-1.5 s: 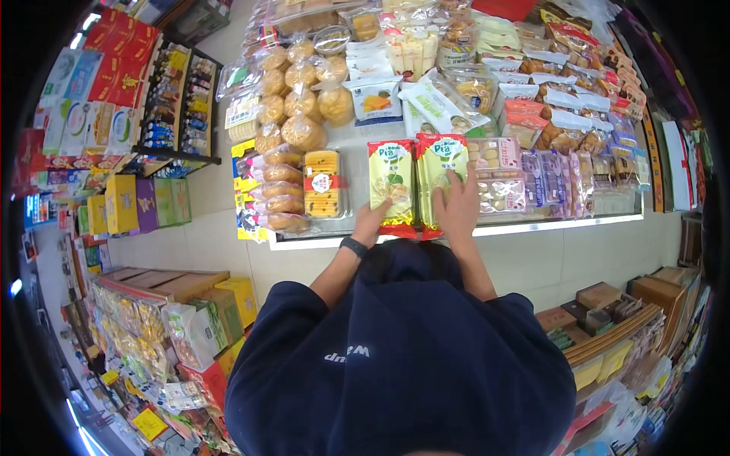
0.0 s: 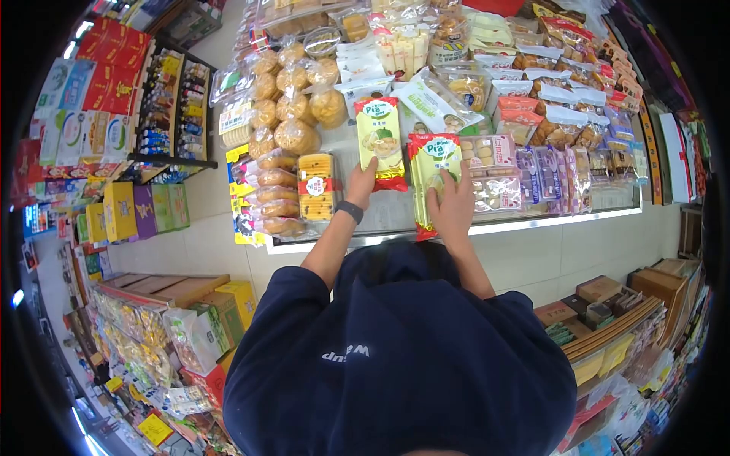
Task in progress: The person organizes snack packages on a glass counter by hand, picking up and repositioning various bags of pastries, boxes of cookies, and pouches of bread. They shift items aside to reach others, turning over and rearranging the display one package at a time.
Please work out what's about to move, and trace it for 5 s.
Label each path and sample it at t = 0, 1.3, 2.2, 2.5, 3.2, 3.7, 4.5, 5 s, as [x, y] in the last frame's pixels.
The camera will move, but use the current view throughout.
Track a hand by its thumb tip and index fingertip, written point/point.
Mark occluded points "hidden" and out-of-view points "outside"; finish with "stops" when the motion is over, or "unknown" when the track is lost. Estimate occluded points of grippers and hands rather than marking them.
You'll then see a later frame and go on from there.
yellow-green Pia cake pack: [380, 142] [383, 145] [381, 145] [381, 177] [387, 193] stops
clear box of yellow cake with red label: [316, 187] [316, 187] [316, 187] [316, 187] [316, 187] [321, 186] [342, 149] [352, 144]
left hand: [374, 159]/[376, 159] [381, 165]/[380, 173] [380, 173]/[382, 170] [377, 207]/[378, 205] [359, 213]/[334, 200] [334, 175]/[305, 170] [346, 155]/[323, 144] [339, 157]/[331, 157]
right hand: [434, 190]/[446, 171] [433, 191]/[446, 173] [398, 200]/[406, 177] [414, 208]/[421, 188] [421, 207]/[428, 188] stops

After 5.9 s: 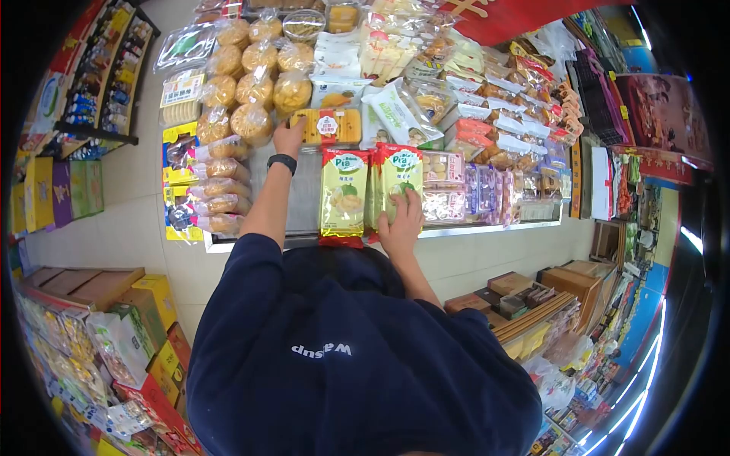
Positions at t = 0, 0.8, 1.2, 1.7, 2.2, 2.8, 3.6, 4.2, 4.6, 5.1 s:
yellow-green Pia cake pack: [343, 194] [344, 193] [343, 193] [298, 203] [261, 196] [261, 192] [270, 192] [314, 194] [302, 192] [305, 193]
left hand: [304, 118]/[298, 120] [340, 190]/[328, 187] [338, 195]/[341, 193] [293, 208]/[298, 204] [259, 225]/[257, 222] [262, 230]/[259, 228] [270, 237]/[265, 237] [307, 240]/[300, 239] [295, 233]/[286, 218] [297, 178]/[283, 150]
right hand: [385, 214]/[395, 196] [359, 228]/[370, 204] [343, 215]/[350, 203] [300, 230]/[304, 206] [264, 227]/[275, 201] [269, 219]/[274, 195] [288, 212]/[293, 217] [332, 212]/[336, 215] [318, 212]/[320, 213] [320, 220]/[324, 222]

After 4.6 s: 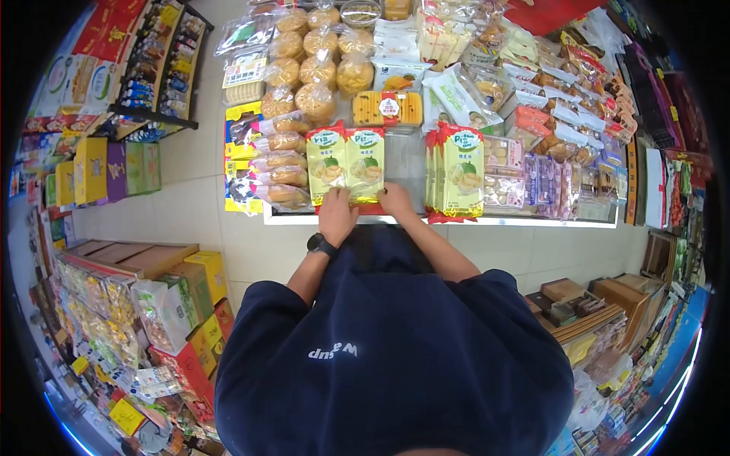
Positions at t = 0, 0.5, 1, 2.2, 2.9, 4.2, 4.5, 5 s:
yellow-green Pia cake pack: [463, 172] [463, 172] [463, 172] [323, 171] stops
yellow-green Pia cake pack: hidden hidden hidden [445, 178] [447, 176] [369, 167] stops
yellow-green Pia cake pack: hidden hidden hidden hidden hidden [443, 171] [442, 172] [410, 171]
left hand: [356, 208]/[347, 193] [360, 156]/[347, 128] [379, 183]/[358, 146] [312, 209]/[321, 212] [308, 207]/[316, 208] [330, 209]/[339, 215] [341, 204]/[349, 213] [353, 217]/[358, 214]
right hand: [379, 190]/[382, 192] [381, 198]/[385, 201] [389, 189]/[393, 180] [308, 173]/[340, 141] [433, 176]/[466, 159] [428, 185]/[459, 165] [419, 184]/[453, 161] [395, 187]/[434, 160]

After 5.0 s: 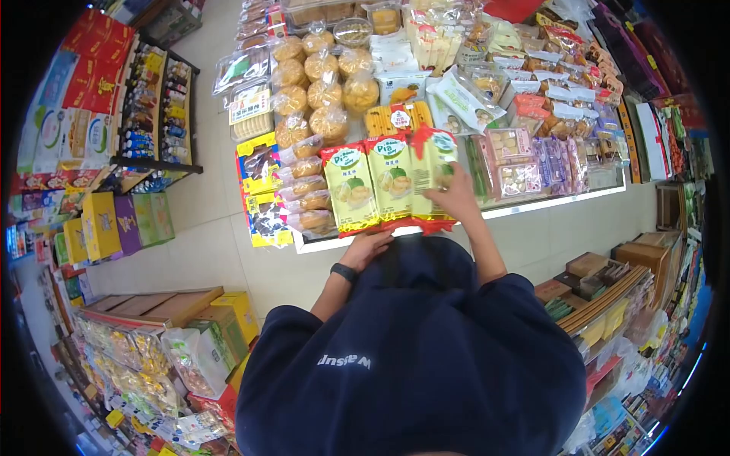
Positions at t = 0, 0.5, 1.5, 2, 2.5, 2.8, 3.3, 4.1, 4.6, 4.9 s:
yellow-green Pia cake pack: [435, 177] [348, 181] [345, 182] stops
pink pastry box: [517, 180] [517, 180] [517, 180] [517, 180] [521, 178] [522, 185] [435, 176] [432, 164] stops
left hand: [387, 231]/[390, 228] [373, 236]/[376, 231] [345, 229]/[367, 229] [467, 220]/[460, 221] [503, 182]/[494, 186] [499, 189]/[492, 193] [437, 205]/[440, 204] [451, 188]/[451, 191] [496, 148]/[487, 154] [482, 167]/[481, 169]
right hand: [426, 194]/[455, 162] [338, 205]/[357, 158] [389, 229]/[381, 194] [515, 222]/[516, 217] [552, 192]/[542, 202] [546, 193]/[539, 200] [549, 191]/[538, 199] [538, 197]/[540, 206] [549, 194]/[540, 197] [550, 194]/[540, 199]

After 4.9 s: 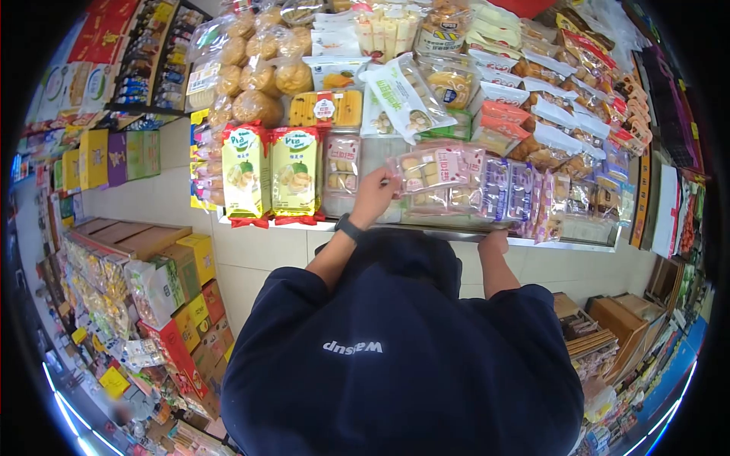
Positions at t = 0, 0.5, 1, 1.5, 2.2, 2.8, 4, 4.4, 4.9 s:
pink pastry box: [432, 169] [360, 185] [342, 166] [344, 166] [344, 166] hidden hidden hidden hidden
pink pastry box: hidden [428, 178] [428, 178] [427, 175] [423, 174] [342, 166] [345, 168] hidden hidden
pink pastry box: hidden [465, 179] [465, 179] [465, 179] [465, 179] [465, 179] [461, 178] [345, 162] [334, 164]
left hand: [397, 180]/[397, 182] [342, 214]/[343, 218] [350, 196]/[349, 193] [447, 194]/[428, 169] [438, 190]/[428, 165] [356, 173]/[344, 155] [465, 195]/[458, 161] [364, 179]/[351, 154] [399, 194]/[394, 172]

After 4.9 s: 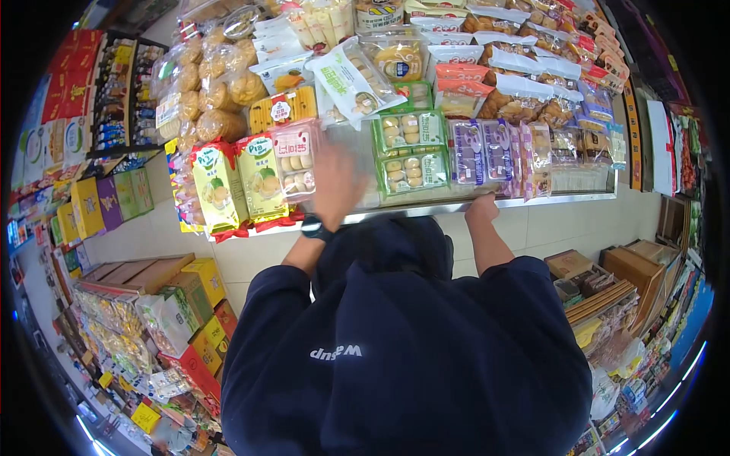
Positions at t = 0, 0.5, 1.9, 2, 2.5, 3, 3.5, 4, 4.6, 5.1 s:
green pastry box: [414, 172] [416, 170] [347, 157] [348, 152] [350, 154] hidden hidden hidden hidden hidden
green pastry box: [409, 130] [409, 130] [409, 130] [409, 130] [408, 131] [352, 158] [346, 153] [347, 156] hidden hidden
green pastry box: hidden hidden [394, 151] [394, 151] [394, 151] [394, 151] [394, 151] [393, 145] [361, 146] [347, 145]
left hand: [363, 177]/[352, 155] [411, 189]/[419, 168] [370, 151]/[351, 135] [382, 164]/[371, 144] [414, 135]/[416, 126] [368, 167]/[344, 155] [383, 161]/[360, 147] [412, 154]/[389, 137] [383, 170]/[359, 148] [372, 158]/[355, 142]

